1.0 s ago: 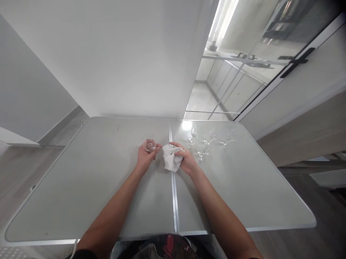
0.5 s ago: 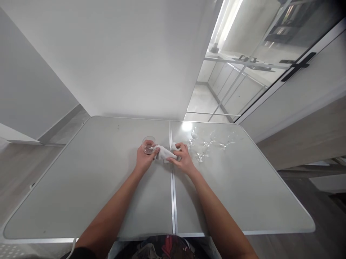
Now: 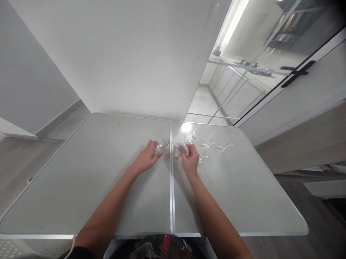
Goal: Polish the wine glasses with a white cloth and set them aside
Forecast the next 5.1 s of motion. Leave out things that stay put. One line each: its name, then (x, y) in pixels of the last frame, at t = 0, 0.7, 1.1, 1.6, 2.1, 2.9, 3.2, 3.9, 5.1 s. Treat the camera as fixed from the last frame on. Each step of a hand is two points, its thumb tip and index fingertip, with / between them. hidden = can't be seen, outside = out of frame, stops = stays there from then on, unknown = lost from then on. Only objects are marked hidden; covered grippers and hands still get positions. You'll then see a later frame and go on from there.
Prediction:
clear wine glass: (163, 146) (162, 170) (174, 166) (166, 182) (174, 154) (172, 151) (172, 155) (178, 158) (167, 154)
white cloth: (181, 150) (173, 168) (182, 168) (180, 182) (193, 154) (178, 148) (177, 150) (185, 154) (170, 153)
left hand: (163, 154)/(160, 147) (167, 164)/(162, 174) (176, 171)/(174, 160) (172, 174)/(167, 187) (175, 162)/(172, 149) (172, 155)/(170, 163) (172, 154)/(170, 164) (173, 165)/(170, 169) (167, 155)/(168, 156)
right hand: (180, 148)/(183, 151) (174, 175)/(168, 155) (186, 157)/(183, 147) (186, 191)/(170, 194) (202, 152)/(200, 143) (186, 145)/(177, 146) (187, 144)/(176, 145) (182, 149)/(177, 152) (170, 154)/(172, 147)

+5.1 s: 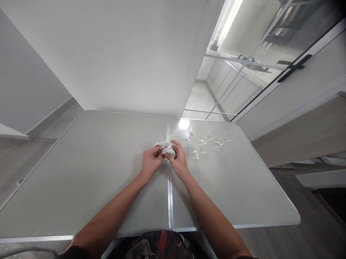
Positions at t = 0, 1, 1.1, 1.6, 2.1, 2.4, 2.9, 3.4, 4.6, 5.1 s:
clear wine glass: (165, 151) (160, 147) (161, 148) (158, 146) (159, 146) (160, 145) (160, 145) (161, 149) (222, 150) (222, 150)
white cloth: (168, 150) (163, 160) (164, 154) (173, 151) (173, 153) (172, 152) (172, 151) (164, 158) (218, 164) (218, 166)
left hand: (165, 153)/(166, 153) (161, 146)/(160, 139) (163, 147)/(159, 139) (161, 151)/(150, 139) (162, 150)/(149, 139) (161, 149)/(149, 138) (162, 150)/(150, 139) (168, 155)/(158, 140) (169, 157)/(164, 163) (168, 156)/(164, 163)
right hand: (167, 151)/(169, 144) (164, 157)/(163, 153) (163, 158)/(163, 153) (176, 147)/(173, 146) (176, 147)/(174, 147) (175, 147)/(173, 147) (176, 147)/(174, 145) (164, 159)/(162, 157) (219, 154)/(219, 151) (218, 157)/(221, 155)

